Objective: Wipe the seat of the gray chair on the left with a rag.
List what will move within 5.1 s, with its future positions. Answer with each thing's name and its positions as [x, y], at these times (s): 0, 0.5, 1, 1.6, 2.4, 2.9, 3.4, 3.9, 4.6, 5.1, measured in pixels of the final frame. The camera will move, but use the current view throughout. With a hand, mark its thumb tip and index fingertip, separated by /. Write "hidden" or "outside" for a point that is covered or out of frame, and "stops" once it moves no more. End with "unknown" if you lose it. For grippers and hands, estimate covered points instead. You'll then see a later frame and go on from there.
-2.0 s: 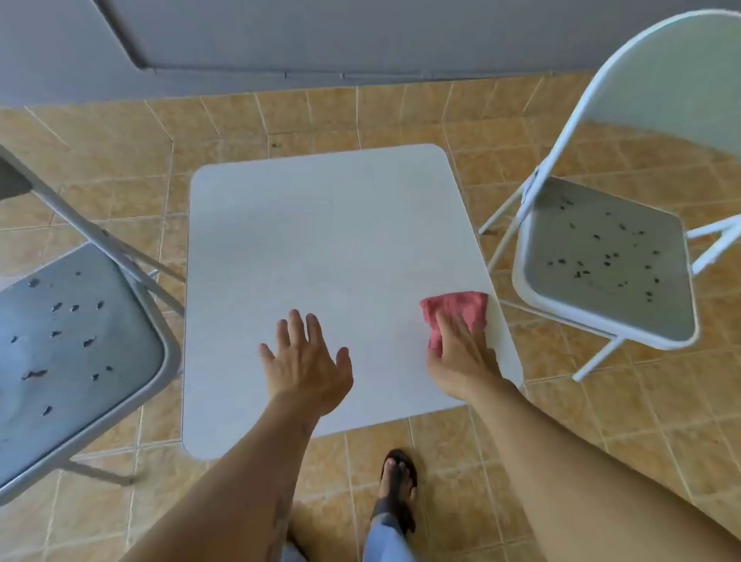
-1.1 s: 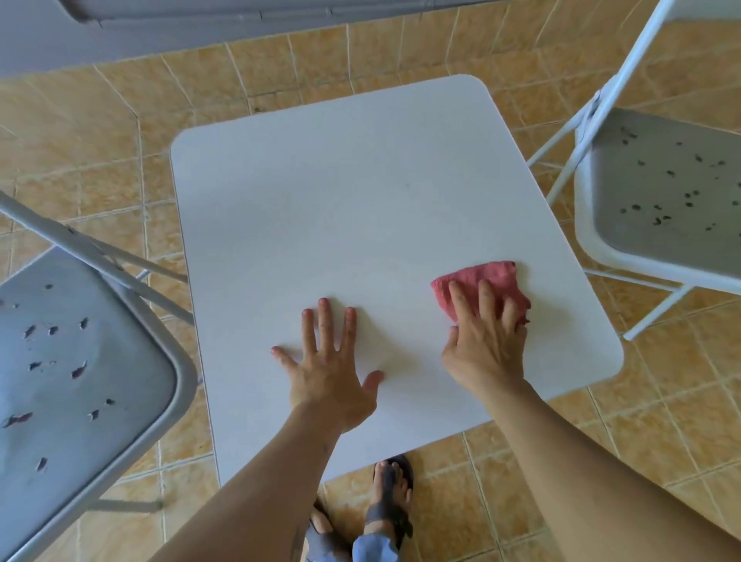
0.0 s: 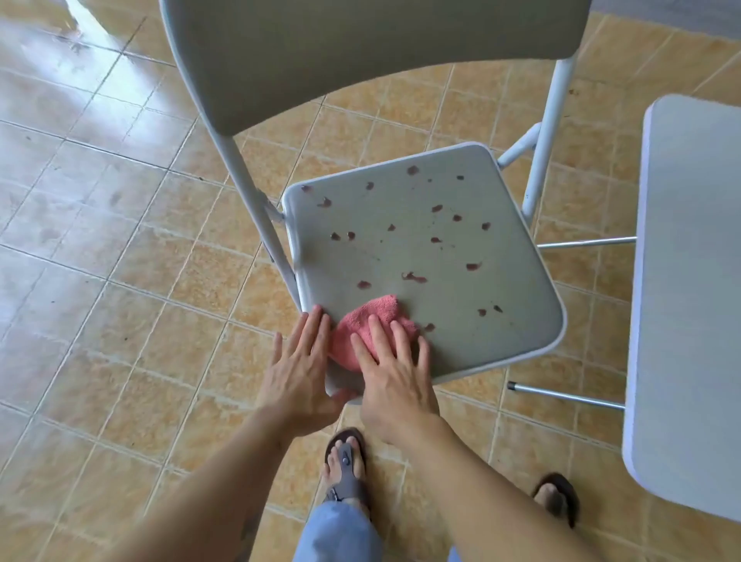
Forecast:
pink rag: [368, 328] [515, 312] [423, 297] [357, 276] [401, 240] [325, 226] [347, 185] [391, 167] [459, 184] [370, 264]
left hand: [358, 386]/[324, 311] [358, 382]/[328, 307] [354, 360]/[326, 302] [364, 337]/[317, 278] [360, 297]/[329, 258] [354, 297]/[317, 257] [354, 276]/[324, 237] [351, 274]/[325, 237] [351, 271]/[324, 237] [341, 284]/[317, 245]
right hand: [352, 388]/[357, 333] [527, 382]/[520, 331] [461, 339]/[430, 303] [370, 316]/[356, 286] [423, 272]/[401, 248] [345, 259]/[323, 238] [369, 203]/[344, 182] [402, 197]/[385, 160] [478, 219]/[458, 186] [383, 295]/[361, 274]

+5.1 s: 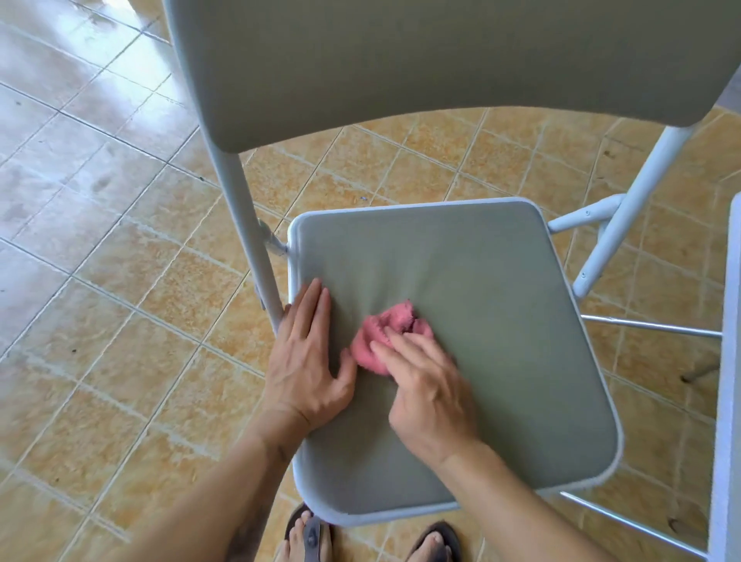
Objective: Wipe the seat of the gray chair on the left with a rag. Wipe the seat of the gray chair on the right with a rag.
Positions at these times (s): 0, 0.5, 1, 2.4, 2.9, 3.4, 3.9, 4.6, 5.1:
pink rag: [388, 333] [496, 273] [526, 388] [608, 472] outside hidden outside outside outside
left hand: [346, 351]/[323, 295] [335, 374]/[311, 319] [410, 396]/[394, 336] [434, 419]/[413, 353] outside unknown
right hand: [399, 378]/[373, 342] [509, 320]/[487, 267] [545, 453]/[511, 392] [627, 536]/[622, 451] outside unknown

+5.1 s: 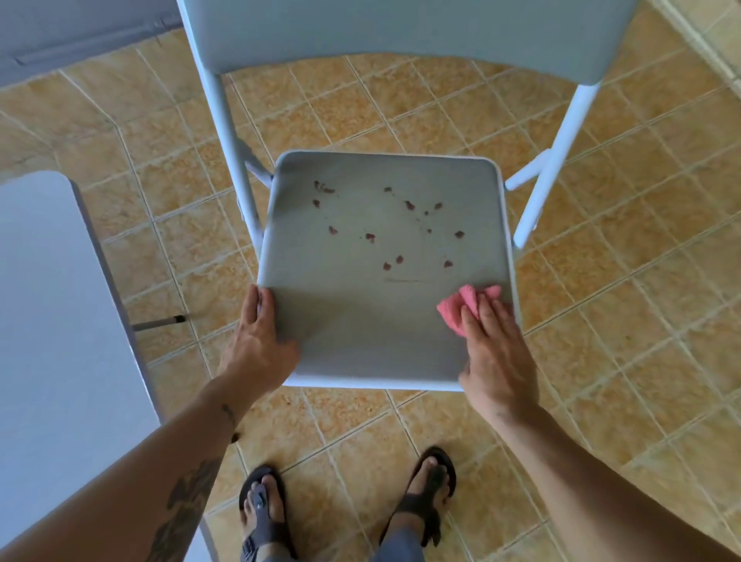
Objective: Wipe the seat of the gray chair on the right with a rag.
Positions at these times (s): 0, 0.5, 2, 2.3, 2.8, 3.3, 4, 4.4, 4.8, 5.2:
pink rag: [467, 307] [462, 253] [303, 253] [334, 237] [386, 226] [459, 187] [364, 148] [316, 178] [453, 236] [383, 297]
left hand: [298, 339]/[265, 282] [318, 315]/[295, 272] [288, 337]/[249, 295] [301, 320]/[270, 271] [329, 280]/[294, 242] [330, 279]/[296, 240] [307, 276]/[282, 233] [307, 273]/[282, 231] [308, 272]/[282, 231] [310, 274]/[285, 237]
right hand: [477, 368]/[472, 302] [486, 292]/[465, 248] [322, 286]/[293, 243] [359, 270]/[333, 228] [394, 265]/[377, 220] [472, 228]/[460, 184] [382, 180]/[367, 146] [337, 206]/[316, 169] [452, 283]/[447, 229] [405, 343]/[382, 290]

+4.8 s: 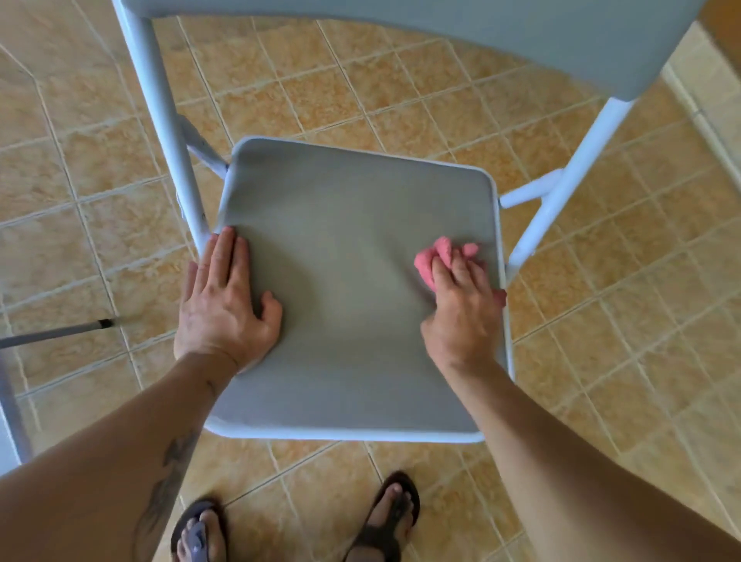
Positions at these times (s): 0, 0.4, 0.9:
pink rag: [445, 262] [360, 332] [321, 391]
left hand: [268, 296]/[238, 240] [270, 298]/[241, 248] [284, 389]/[280, 339]
right hand: [440, 316]/[438, 252] [383, 389]/[359, 324] [329, 453]/[311, 377]

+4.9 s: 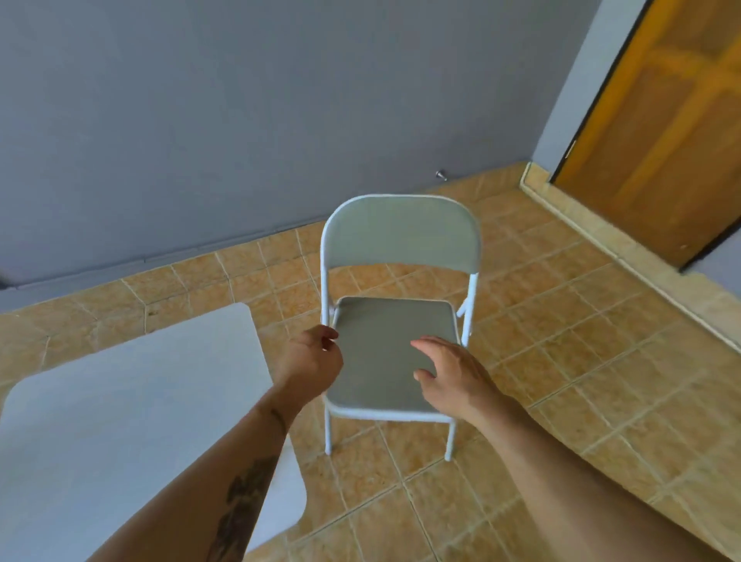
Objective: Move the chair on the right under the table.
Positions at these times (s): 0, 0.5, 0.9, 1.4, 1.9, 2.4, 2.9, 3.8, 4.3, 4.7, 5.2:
gray folding chair with white frame: [391, 350] [391, 350] [391, 350] [376, 327] [383, 356] [382, 329] [354, 311] [312, 343] [315, 338] stops
left hand: [328, 343]/[341, 333] [475, 212]/[486, 205] [483, 178]/[471, 176] [474, 186]/[444, 198] [472, 198]/[433, 204] [489, 210]/[446, 204] [476, 226]/[443, 212] [420, 281]/[392, 266] [401, 291]/[387, 294] [348, 307]/[307, 338] outside
right hand: [416, 369]/[414, 336] [598, 229]/[584, 204] [564, 162]/[552, 144] [519, 161]/[502, 156] [510, 155]/[487, 153] [470, 177]/[449, 179] [439, 197]/[420, 203] [385, 228]/[373, 239] [398, 240]/[365, 242] [345, 255]/[297, 257] outside

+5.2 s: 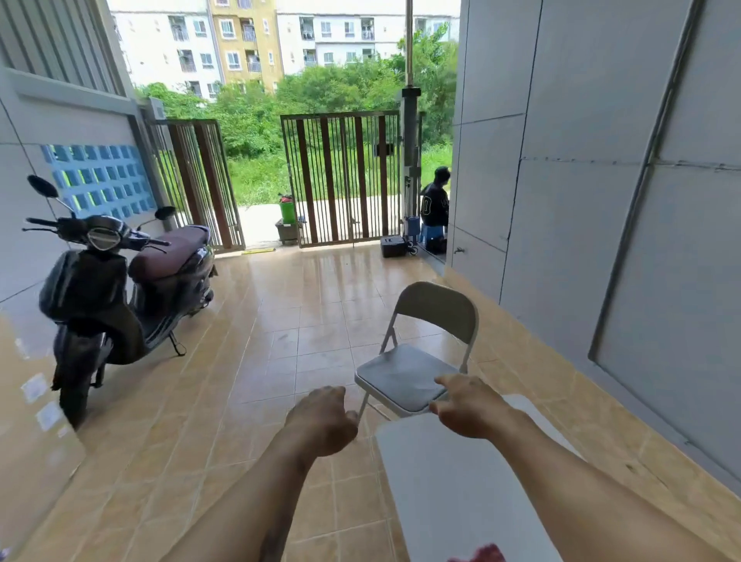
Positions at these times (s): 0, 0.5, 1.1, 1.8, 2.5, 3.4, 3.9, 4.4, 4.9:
gray folding chair with gray frame: [405, 374] [405, 374] [405, 374] [405, 374] [406, 374] [405, 395] [417, 395] [457, 401] [465, 420]
left hand: [356, 408]/[344, 386] [335, 301]/[339, 290] [345, 263]/[355, 260] [389, 256]/[398, 259] [421, 266]/[429, 269] [446, 288]/[445, 294] [435, 282]/[444, 288] [446, 285]/[448, 291] [457, 296]/[459, 303]
right hand: [430, 404]/[437, 378] [382, 300]/[391, 292] [373, 270]/[387, 269] [398, 269]/[411, 273] [412, 269]/[420, 278] [428, 278]/[431, 290] [419, 279]/[429, 288] [415, 284]/[433, 289] [421, 296]/[430, 300]

